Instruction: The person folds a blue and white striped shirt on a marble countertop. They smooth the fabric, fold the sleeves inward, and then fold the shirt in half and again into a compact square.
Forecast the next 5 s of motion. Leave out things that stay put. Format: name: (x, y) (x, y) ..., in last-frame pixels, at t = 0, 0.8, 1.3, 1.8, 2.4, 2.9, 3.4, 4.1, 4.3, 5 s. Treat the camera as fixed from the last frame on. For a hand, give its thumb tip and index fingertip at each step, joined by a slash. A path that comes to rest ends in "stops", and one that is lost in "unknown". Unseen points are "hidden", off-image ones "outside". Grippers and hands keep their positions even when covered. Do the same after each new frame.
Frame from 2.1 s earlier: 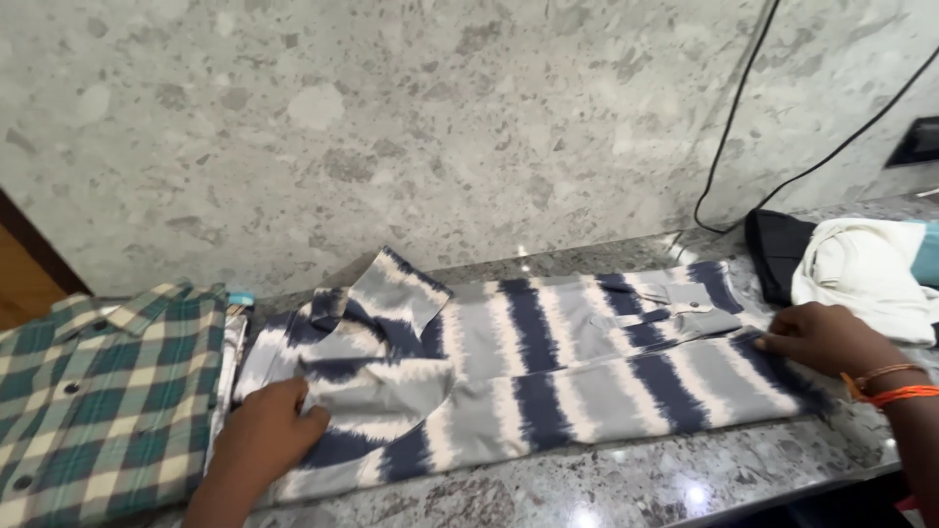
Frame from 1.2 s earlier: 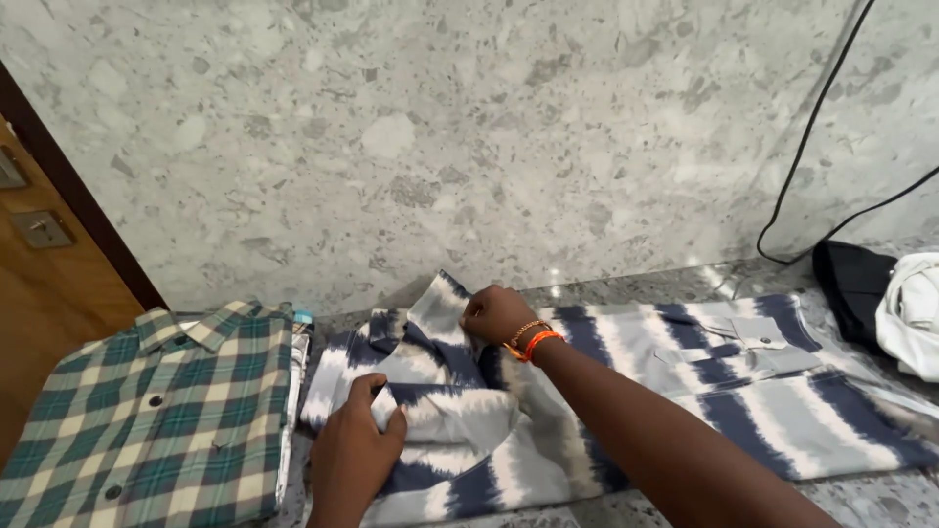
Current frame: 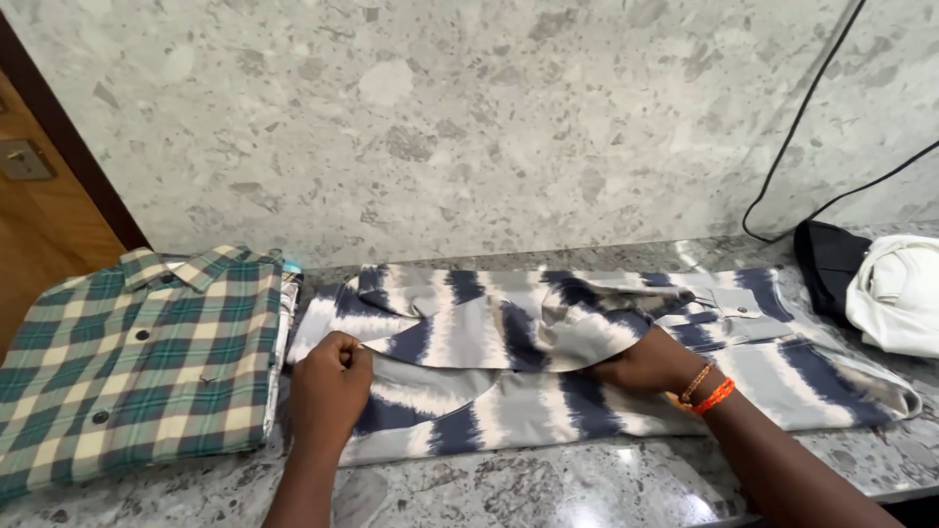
left hand: (364, 347)/(360, 352) (369, 352)/(362, 344) (376, 366)/(368, 366) (423, 378)/(403, 356) (405, 388)/(397, 372) (395, 394)/(385, 374) (398, 380)/(387, 372) (405, 407)/(395, 387) (398, 404)/(393, 385) (402, 364)/(416, 371)
right hand: (589, 358)/(567, 334) (591, 383)/(603, 376) (601, 362)/(633, 365) (649, 286)/(617, 292) (639, 273)/(636, 253) (624, 303)/(632, 275) (741, 288)/(727, 278) (651, 309)/(705, 297) (653, 304)/(705, 301) (790, 295)/(778, 282)

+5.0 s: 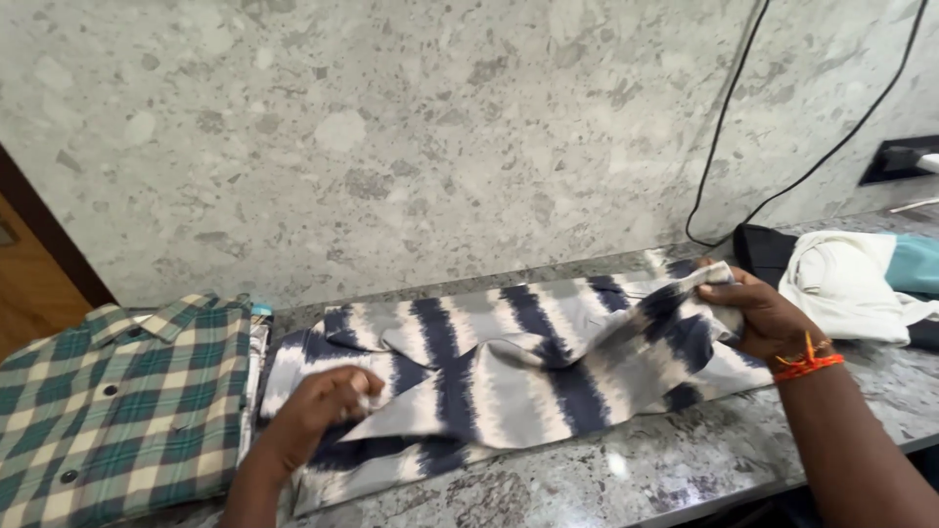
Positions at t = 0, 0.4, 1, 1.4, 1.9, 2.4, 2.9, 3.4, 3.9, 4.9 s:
blue and white striped shirt: (528, 374) (533, 373) (525, 362) (518, 363) stops
left hand: (363, 378)/(380, 384) (505, 270)/(542, 304) (483, 315)/(440, 336) (465, 317)/(437, 334) (439, 363)/(424, 374) (439, 347)/(413, 371) (435, 360)/(411, 375) (425, 366)/(398, 374) (489, 426)/(459, 394) (452, 349)/(431, 331)
right hand: (703, 284)/(694, 274) (720, 263)/(703, 238) (708, 270)/(696, 249) (680, 277)/(672, 271) (671, 288)/(664, 281) (671, 290)/(676, 282) (680, 279)/(683, 268) (677, 296)/(702, 265) (677, 308)/(705, 270) (688, 302)/(704, 280)

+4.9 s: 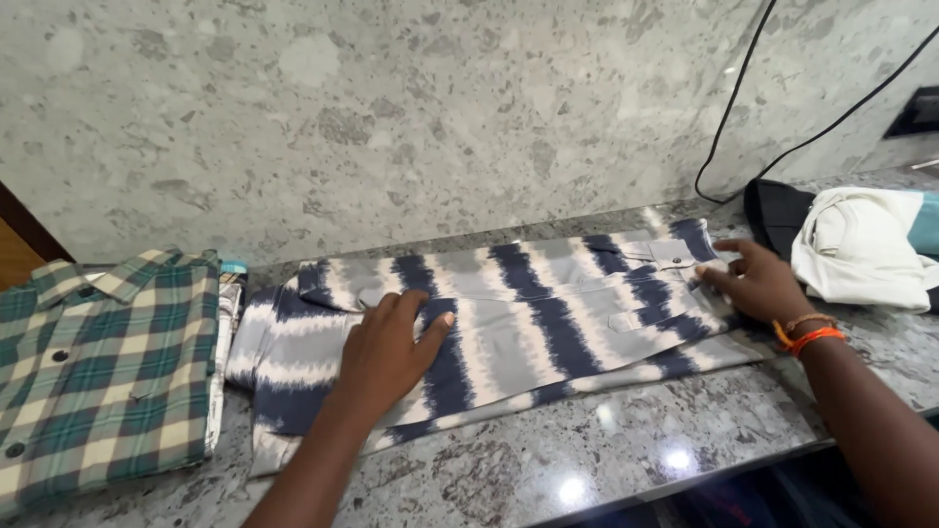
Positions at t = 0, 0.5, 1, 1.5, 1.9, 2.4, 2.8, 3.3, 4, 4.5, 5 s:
left hand: (446, 324)/(422, 303) (436, 323)/(426, 305) (481, 357)/(472, 314) (453, 343)/(417, 306) (393, 321)/(375, 358) (345, 334)/(331, 381) (338, 390)/(324, 387) (339, 385)/(323, 385) (393, 365)/(368, 365) (377, 371)/(367, 361) (378, 336)/(372, 325)
right hand: (701, 271)/(719, 248) (713, 273)/(726, 248) (551, 314)/(558, 270) (593, 333)/(593, 282) (482, 362)/(457, 302) (401, 324)/(408, 315) (469, 315)/(470, 279) (594, 314)/(594, 295) (615, 345)/(620, 336) (618, 289)/(622, 277) (450, 232)/(431, 224)

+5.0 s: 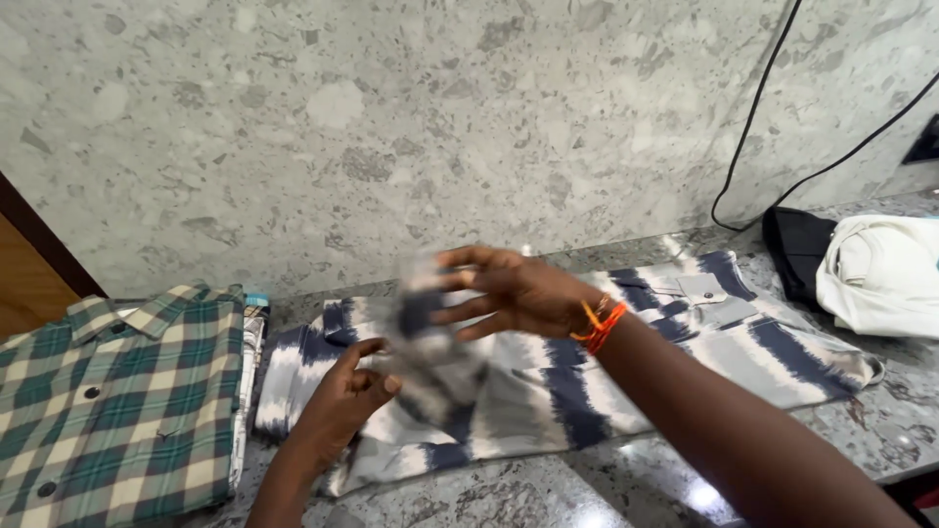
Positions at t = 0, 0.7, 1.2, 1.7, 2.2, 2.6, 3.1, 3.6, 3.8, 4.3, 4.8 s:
left hand: (399, 373)/(393, 361) (372, 364)/(370, 362) (387, 340)/(376, 334) (372, 337)/(368, 327) (378, 327)/(358, 335) (374, 346)/(335, 319) (432, 383)/(394, 330) (393, 355)/(397, 329) (487, 412)/(487, 358) (474, 418)/(465, 357) (467, 426)/(460, 366)
right hand: (471, 272)/(452, 262) (628, 355)/(646, 347) (693, 330)/(715, 310) (718, 325)/(734, 305) (675, 319)/(671, 273) (494, 414)/(473, 380) (501, 413)/(481, 359) (499, 425)/(483, 365) (503, 424)/(487, 366) (616, 388)/(598, 333) (681, 346)/(685, 291)

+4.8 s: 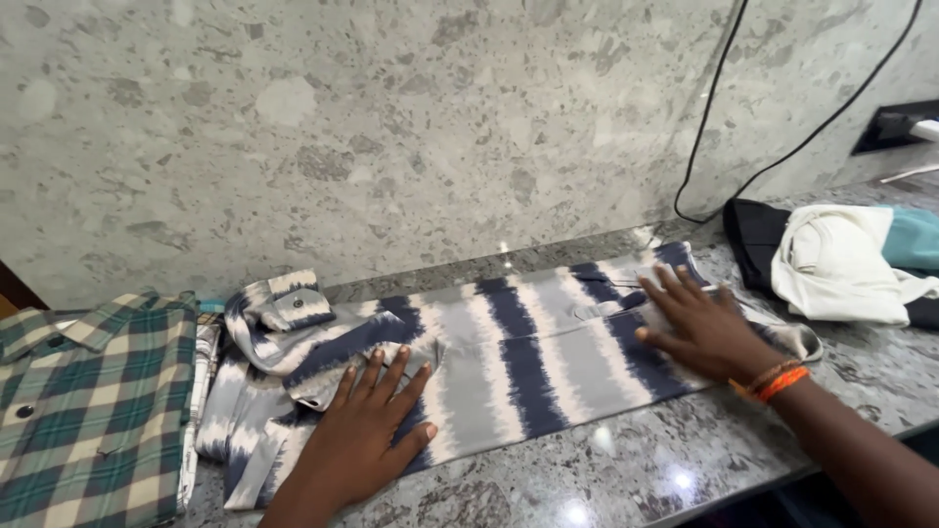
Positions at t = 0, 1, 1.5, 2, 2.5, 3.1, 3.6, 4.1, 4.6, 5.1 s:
left hand: (429, 425)/(422, 365) (422, 429)/(415, 366) (422, 431)/(412, 369) (421, 432)/(412, 371) (420, 430)/(412, 371) (420, 430)/(411, 370) (421, 432)/(410, 373) (419, 431)/(409, 371) (413, 434)/(405, 373) (410, 440)/(403, 374)
right hand: (639, 333)/(643, 280) (741, 348)/(720, 315) (807, 361)/(786, 319) (823, 333)/(805, 314) (745, 339)/(801, 351) (771, 314)/(756, 303) (753, 297)/(746, 300) (743, 271)/(740, 294) (761, 284)/(745, 253) (709, 272)/(720, 261)

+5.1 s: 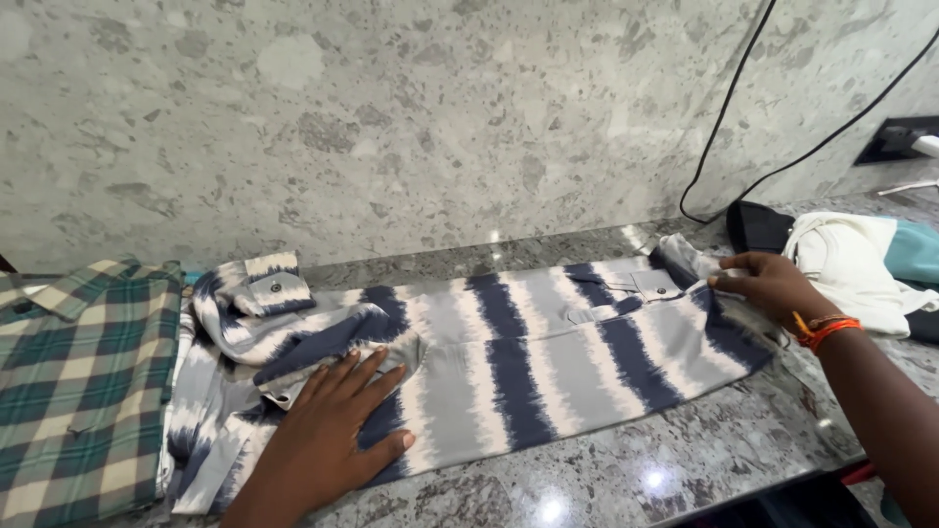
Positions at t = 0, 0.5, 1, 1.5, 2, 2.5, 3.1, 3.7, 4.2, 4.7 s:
blue and white striped shirt: (505, 359) (510, 366) (505, 367) (505, 365) (503, 359) (489, 362) (476, 357) (491, 356) (477, 351) (494, 362)
left hand: (408, 434)/(403, 365) (403, 446)/(400, 371) (405, 445)/(401, 371) (408, 438)/(401, 368) (408, 435)/(403, 361) (402, 415)/(386, 410) (394, 422)/(384, 374) (381, 388)/(340, 360) (339, 369)/(304, 323) (340, 394)/(302, 366)
right hand: (716, 280)/(725, 269) (722, 285)/(723, 267) (698, 265)/(699, 252) (706, 235)/(700, 208) (663, 322)/(676, 280) (458, 283)/(461, 283) (244, 285)/(224, 269) (537, 166)/(521, 167) (671, 237)/(671, 217) (697, 251)/(694, 241)

